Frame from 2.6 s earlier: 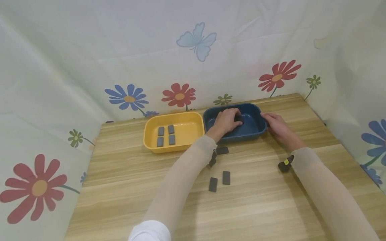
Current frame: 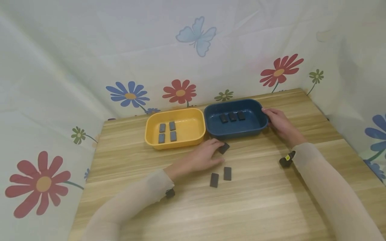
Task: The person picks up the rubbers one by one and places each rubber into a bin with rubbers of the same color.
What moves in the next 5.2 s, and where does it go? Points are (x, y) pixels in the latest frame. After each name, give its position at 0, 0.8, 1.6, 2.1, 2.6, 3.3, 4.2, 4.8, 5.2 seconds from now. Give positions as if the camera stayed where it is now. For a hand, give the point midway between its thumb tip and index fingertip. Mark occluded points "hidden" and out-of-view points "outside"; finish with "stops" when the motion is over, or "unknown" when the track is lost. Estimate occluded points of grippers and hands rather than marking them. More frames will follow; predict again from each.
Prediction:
black rectangular rubber: (224, 148) (225, 150) (234, 144) (229, 121) (227, 122) (225, 125) (225, 127) stops
left hand: (219, 150) (220, 148) (228, 143) (225, 122) (223, 121) (222, 126) (223, 125) (217, 115) (208, 144)

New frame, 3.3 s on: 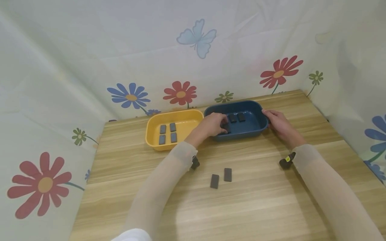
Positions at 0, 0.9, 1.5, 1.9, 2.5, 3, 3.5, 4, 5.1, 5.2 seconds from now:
black rectangular rubber: (215, 181) (215, 181) (215, 181) (215, 181) (215, 181) (214, 181) (214, 181) (219, 156) (233, 120) (234, 120)
left hand: (222, 128) (223, 126) (217, 116) (209, 144) (209, 177) (210, 179) (209, 179) (214, 155) (228, 121) (228, 120)

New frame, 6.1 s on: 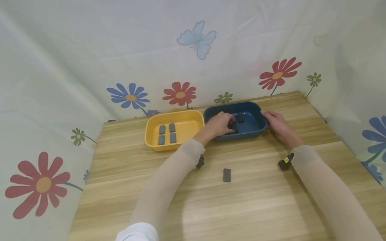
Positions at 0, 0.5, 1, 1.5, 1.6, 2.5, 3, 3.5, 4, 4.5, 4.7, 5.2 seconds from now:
left hand: (229, 127) (230, 127) (230, 124) (229, 111) (229, 115) (221, 169) (223, 176) stops

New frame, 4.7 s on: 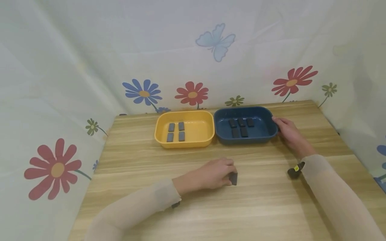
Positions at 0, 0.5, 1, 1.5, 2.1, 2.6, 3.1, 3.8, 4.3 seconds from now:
black rectangular rubber: (233, 179) (233, 178) (233, 178) (233, 178) (247, 148) (253, 128) (254, 126) (253, 130) (253, 132)
left hand: (229, 178) (228, 177) (228, 177) (230, 176) (241, 148) (249, 129) (249, 127) (248, 130) (247, 132)

